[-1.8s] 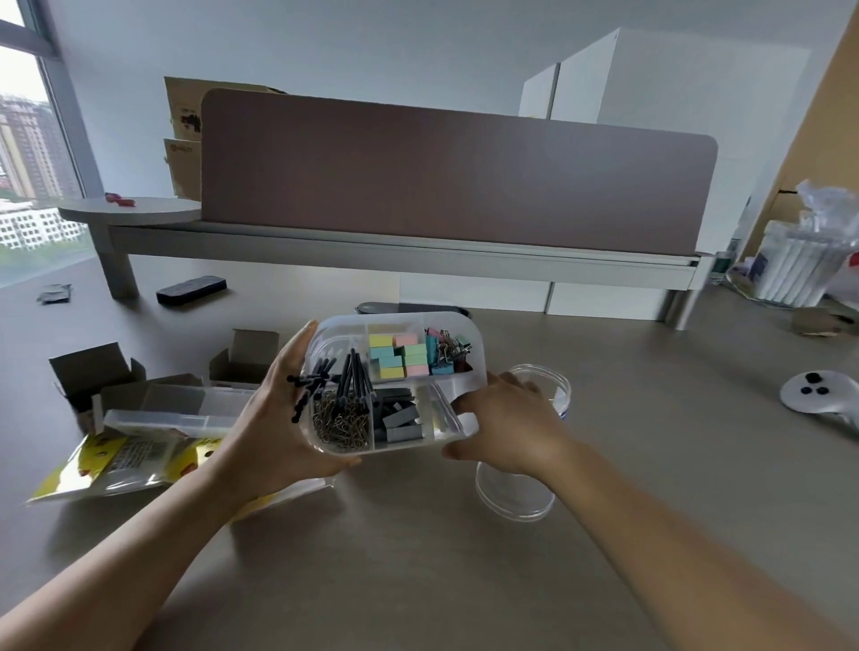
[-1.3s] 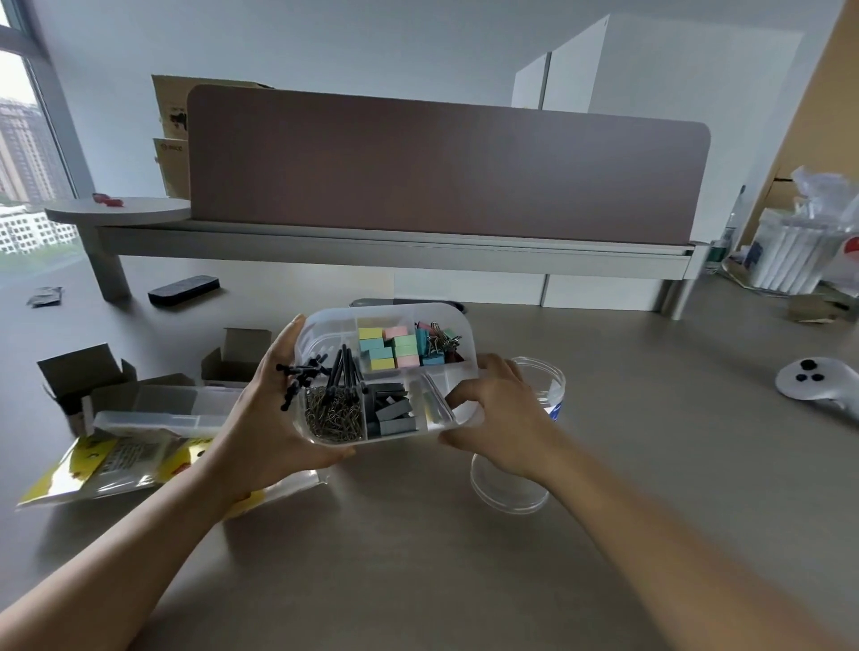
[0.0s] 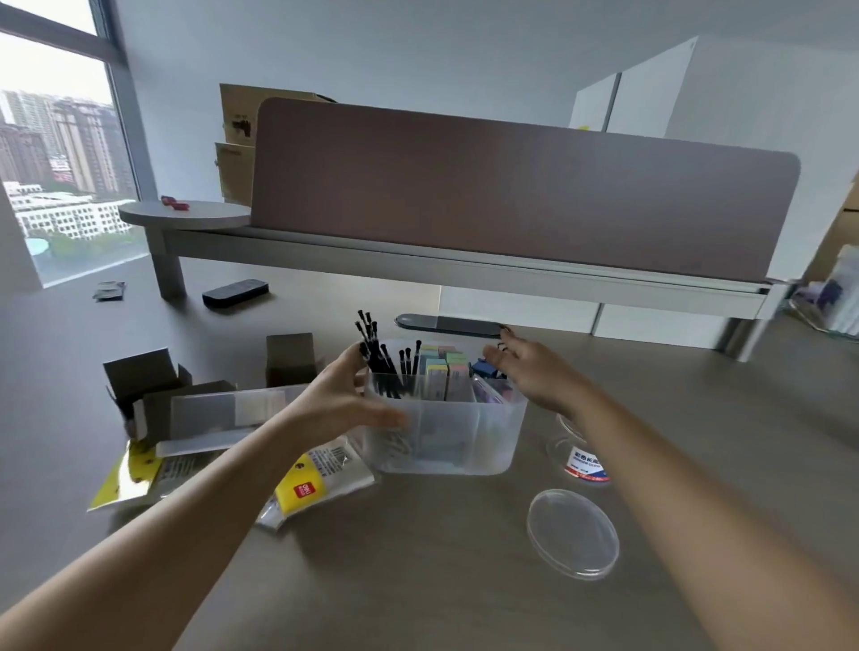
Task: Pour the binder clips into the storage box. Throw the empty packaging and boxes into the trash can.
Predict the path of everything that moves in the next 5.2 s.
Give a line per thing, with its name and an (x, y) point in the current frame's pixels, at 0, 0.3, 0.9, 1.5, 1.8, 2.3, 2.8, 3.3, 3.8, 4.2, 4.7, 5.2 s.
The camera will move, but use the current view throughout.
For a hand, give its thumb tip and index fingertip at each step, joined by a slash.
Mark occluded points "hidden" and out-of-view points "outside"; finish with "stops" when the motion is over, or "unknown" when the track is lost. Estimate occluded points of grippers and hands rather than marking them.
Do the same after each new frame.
clear round jar with blue label: (580, 454) (580, 454) (580, 454) (604, 445) (565, 471) outside outside outside outside stops
clear round lid: (573, 533) (573, 533) (632, 556) (724, 560) (705, 582) hidden hidden outside hidden hidden hidden hidden
yellow and clear plastic wrappers: (148, 475) (148, 475) (148, 475) (148, 475) (148, 475) (148, 475) (148, 475) (148, 475) (148, 475) (148, 475) (148, 475) (174, 476)
long clear plastic case with yellow packet: (231, 419) (231, 419) (231, 419) (231, 419) (231, 419) (231, 419) (231, 419) (231, 419) (231, 419) (231, 419) (231, 419) (249, 433)
left hand: (407, 426)/(400, 359) (411, 414)/(357, 322) (497, 518)/(476, 434) (625, 496)/(590, 465) (583, 536)/(562, 542) unknown
right hand: (478, 344)/(495, 324) (496, 342)/(509, 321) (602, 573)/(599, 512) (688, 572)/(696, 499) (657, 593)/(667, 501) unknown

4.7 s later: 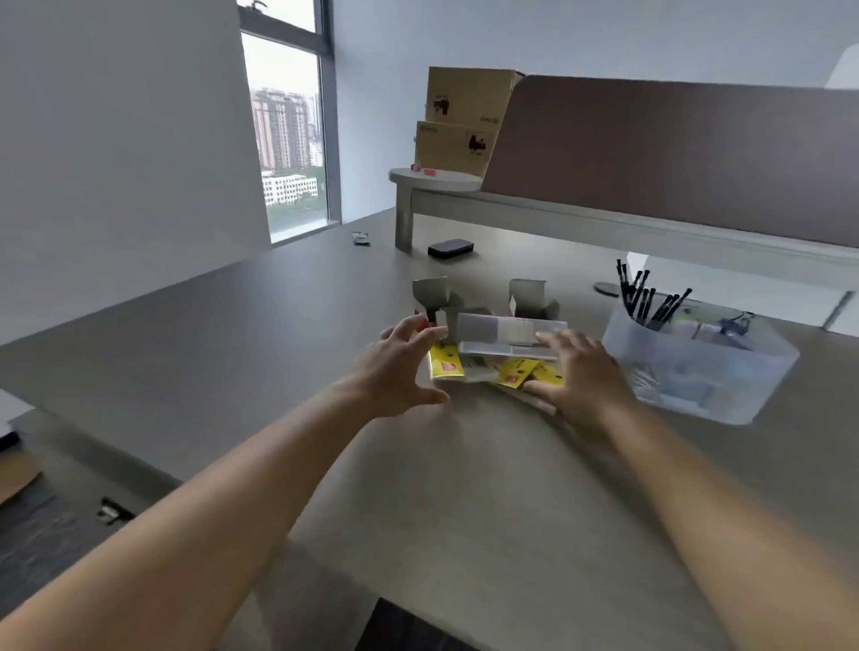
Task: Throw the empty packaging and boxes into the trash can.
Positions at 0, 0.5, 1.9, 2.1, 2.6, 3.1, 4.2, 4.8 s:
yellow and clear plastic wrappers: (454, 364) (460, 366) (519, 381) (519, 379) (495, 359) (291, 409) outside outside
long clear plastic case with yellow packet: (510, 337) (517, 346) (572, 338) (573, 338) (566, 330) (439, 326) outside outside
left hand: (449, 392)/(448, 320) (467, 376)/(466, 339) (521, 390)/(497, 367) (518, 377)/(507, 363) (477, 366)/(478, 310) (232, 413)/(240, 384) outside outside
right hand: (519, 380)/(533, 327) (553, 384)/(537, 352) (619, 377)/(600, 357) (619, 379)/(600, 357) (614, 373)/(596, 352) (460, 399)/(447, 368) outside outside

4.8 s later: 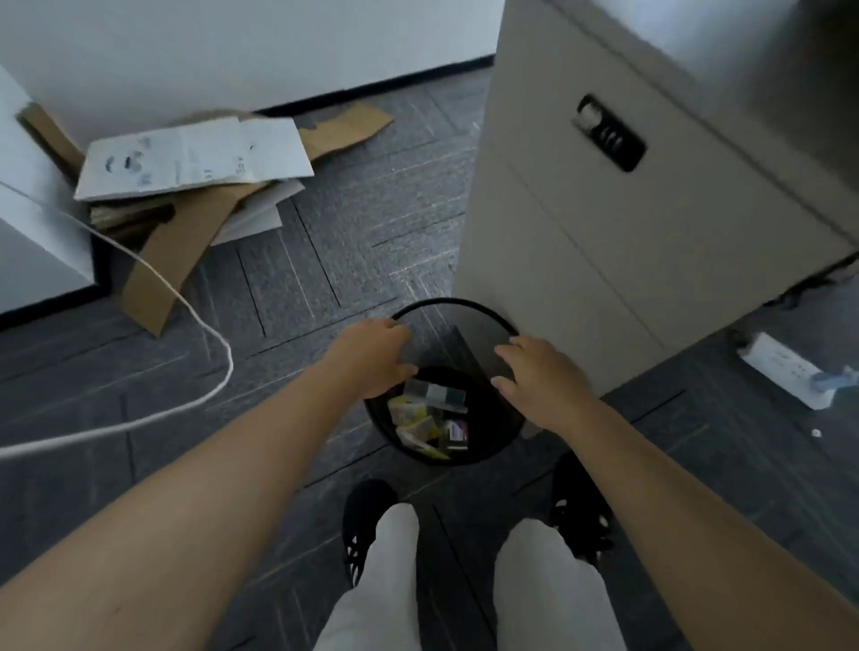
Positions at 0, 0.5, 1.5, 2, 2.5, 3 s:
pair of small open cardboard boxes: outside outside outside outside outside (317, 197)
small open red and white box: outside outside outside outside outside (691, 178)
left hand: (416, 363)/(409, 328) outside outside outside outside (375, 304)/(309, 231)

